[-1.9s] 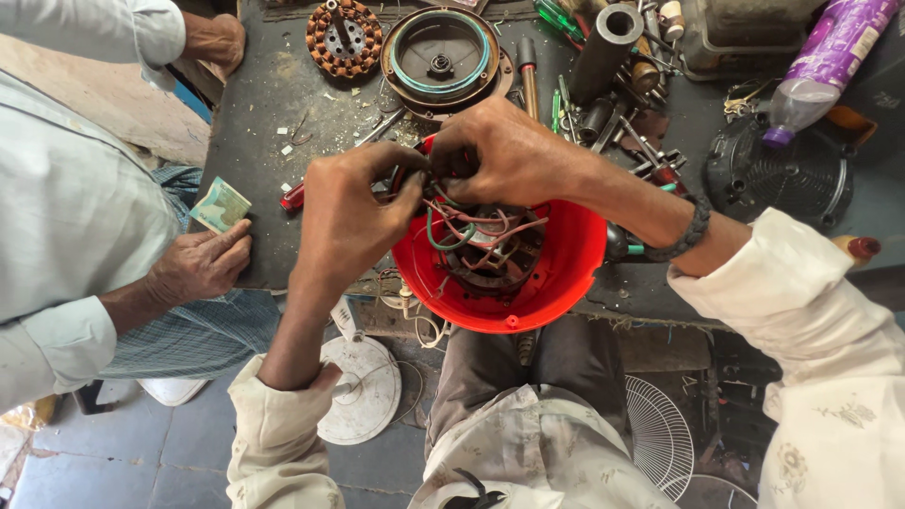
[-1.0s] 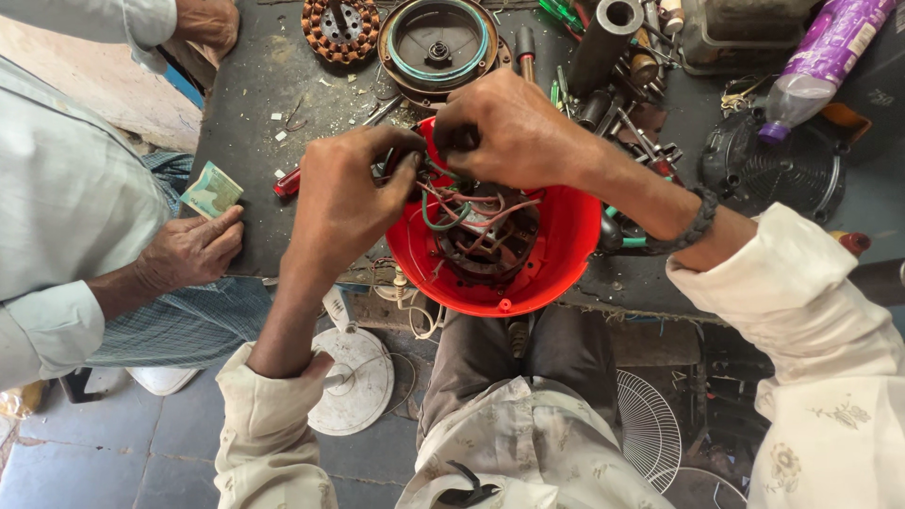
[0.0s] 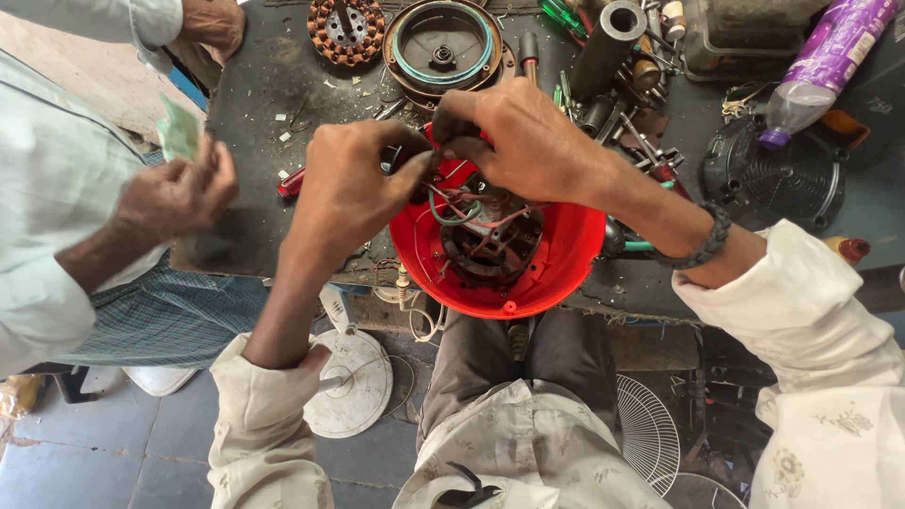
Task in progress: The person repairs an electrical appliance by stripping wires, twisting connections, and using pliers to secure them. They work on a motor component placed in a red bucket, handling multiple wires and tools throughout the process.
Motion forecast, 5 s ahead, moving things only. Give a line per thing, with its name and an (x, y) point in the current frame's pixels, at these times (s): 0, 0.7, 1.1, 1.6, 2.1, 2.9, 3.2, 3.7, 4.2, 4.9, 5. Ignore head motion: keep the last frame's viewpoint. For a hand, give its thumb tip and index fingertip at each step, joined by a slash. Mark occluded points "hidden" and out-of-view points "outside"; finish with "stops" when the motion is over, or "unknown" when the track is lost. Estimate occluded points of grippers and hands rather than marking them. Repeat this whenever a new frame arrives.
left hand: (425, 158)/(424, 139) (425, 150)/(429, 128) (420, 159)/(429, 142) (409, 159)/(424, 141) (404, 153)/(415, 137) (429, 161)/(432, 141) (426, 157)/(429, 137) (422, 153)/(426, 138) stops
right hand: (457, 150)/(444, 132) (473, 181)/(440, 166) (463, 177)/(446, 162) (460, 173)/(439, 159) (456, 156)/(444, 132) (454, 167)/(455, 148) (457, 187)/(439, 168) (456, 191)/(439, 172) (452, 177)/(438, 168) stops

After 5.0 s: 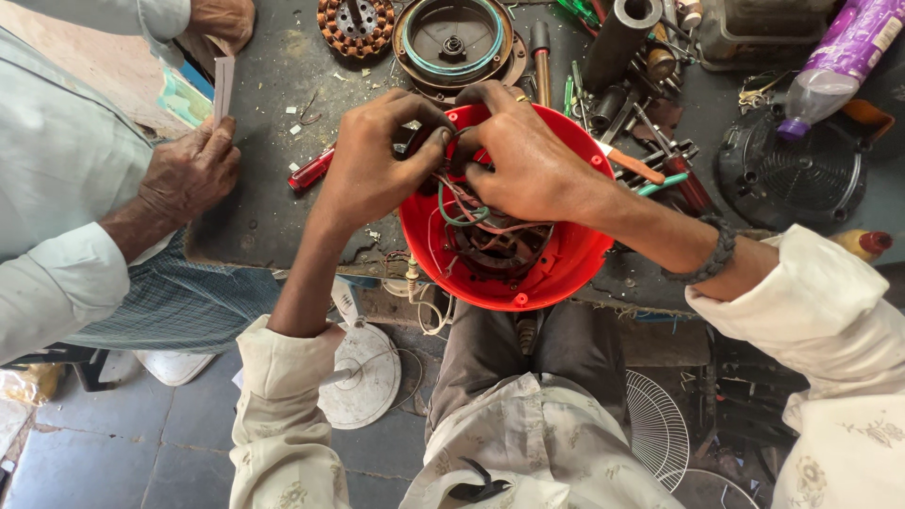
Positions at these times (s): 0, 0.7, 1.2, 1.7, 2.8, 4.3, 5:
left hand: (440, 137)/(441, 125) (436, 145)/(429, 134) (436, 144)/(432, 135) (436, 146)/(428, 134) (432, 148)/(426, 132) (426, 142)/(436, 80) (429, 146)/(438, 85)
right hand: (472, 172)/(457, 158) (473, 174)/(454, 155) (472, 171)/(447, 155) (463, 160)/(450, 152) (449, 179)/(448, 159) (457, 149)/(470, 124) (461, 163)/(447, 143)

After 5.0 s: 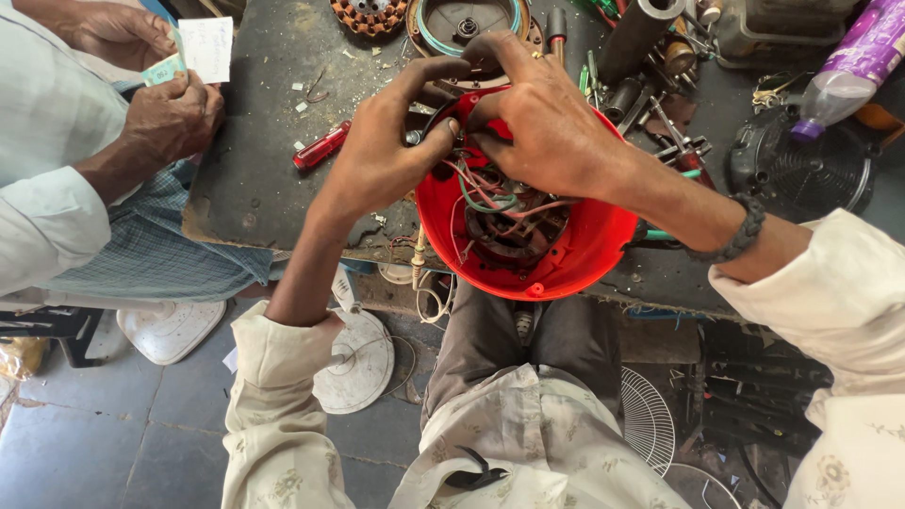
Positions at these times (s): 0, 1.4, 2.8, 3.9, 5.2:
left hand: (448, 124)/(462, 60) (448, 122)/(455, 90) (445, 118)/(459, 96) (440, 119)/(452, 84) (419, 115)/(437, 93)
right hand: (478, 144)/(465, 122) (490, 154)/(461, 147) (478, 150)/(471, 135) (483, 140)/(466, 127) (498, 100)/(511, 83)

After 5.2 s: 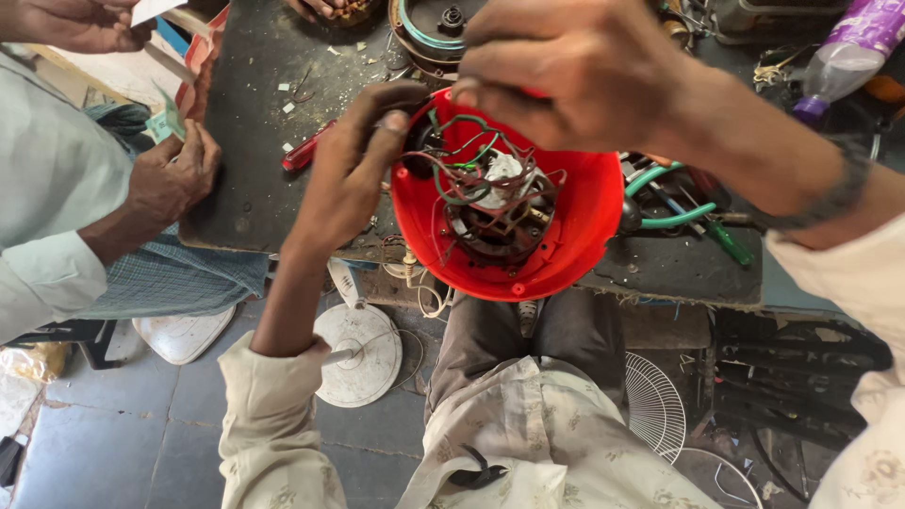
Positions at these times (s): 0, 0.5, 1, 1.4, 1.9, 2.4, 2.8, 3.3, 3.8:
cream power cord: (410, 264) (410, 264) (410, 264) (410, 264) (363, 228) (418, 308) (455, 336) (605, 285) (596, 248)
left hand: (399, 119)/(417, 95) (445, 129)/(448, 85) (436, 120)/(447, 75) (395, 170)/(405, 122) (383, 239)/(387, 215) (391, 294)/(396, 279) (369, 285)/(382, 264) (426, 233)/(421, 213) (463, 261)/(465, 242)
right hand: (473, 104)/(486, 85) (650, 256)/(658, 235) (736, 264)/(717, 255) (769, 278)/(738, 284) (678, 290)/(661, 290) (445, 349)/(440, 306) (475, 355)/(481, 329) (625, 303)/(655, 277) (620, 266)/(634, 244)

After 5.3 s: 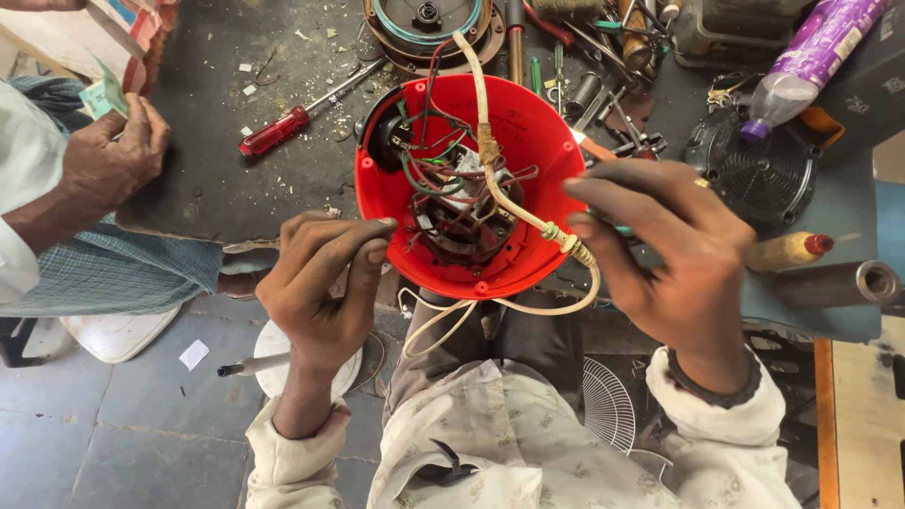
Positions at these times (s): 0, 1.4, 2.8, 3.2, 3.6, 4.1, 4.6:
cream power cord: (559, 238) (557, 224) (556, 224) (559, 225) (554, 224) (551, 221) (546, 226)
left hand: (384, 239)/(380, 224) (453, 260)/(467, 230) (405, 181)/(409, 163) (462, 178)/(458, 100) (437, 188)/(427, 145) (433, 187)/(436, 139) (406, 249)/(410, 196)
right hand: (579, 212)/(582, 184) (445, 58)/(431, 26) (477, 43)/(451, 23) (470, 34)/(437, 27) (454, 49)/(458, 34) (528, 95)/(515, 74) (505, 143)/(492, 117)

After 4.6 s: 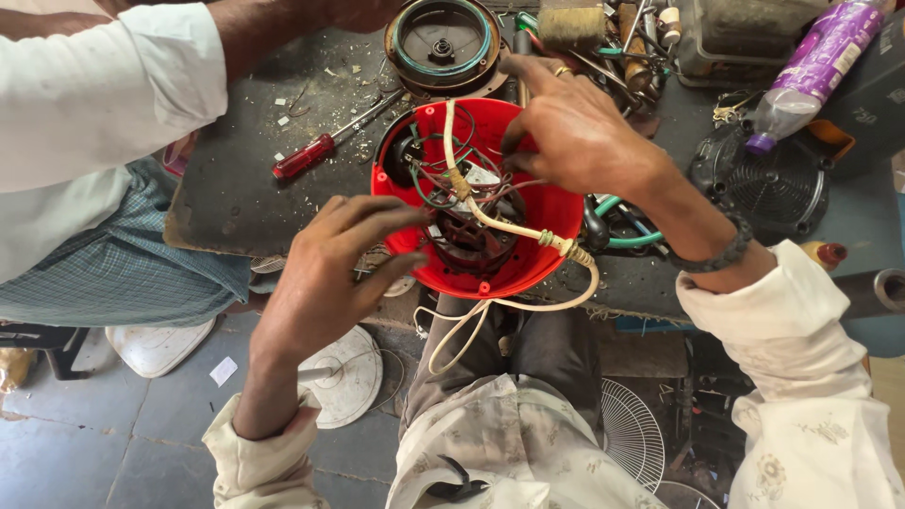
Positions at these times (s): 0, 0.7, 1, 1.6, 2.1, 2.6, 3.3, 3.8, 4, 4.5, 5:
cream power cord: (550, 240) (495, 228) (495, 229) (544, 244) (549, 237) (550, 244) stops
left hand: (420, 261)/(424, 212) (464, 204)/(459, 188) (462, 194)/(452, 179) (431, 165)/(427, 138) (481, 110)/(446, 77) (462, 155)/(484, 115) (450, 142)/(460, 102) (449, 146)/(460, 95) (451, 149)/(455, 97) (449, 149)/(454, 81) (440, 160)/(465, 113)
right hand: (514, 165)/(502, 142) (478, 185)/(475, 161) (483, 190)/(484, 168) (529, 154)/(525, 143) (536, 70)/(532, 61) (474, 9)/(474, 28) (476, 86)/(456, 94) (490, 119)/(453, 79) (496, 148)/(453, 76) (501, 151)/(474, 129) (516, 120)/(502, 128)

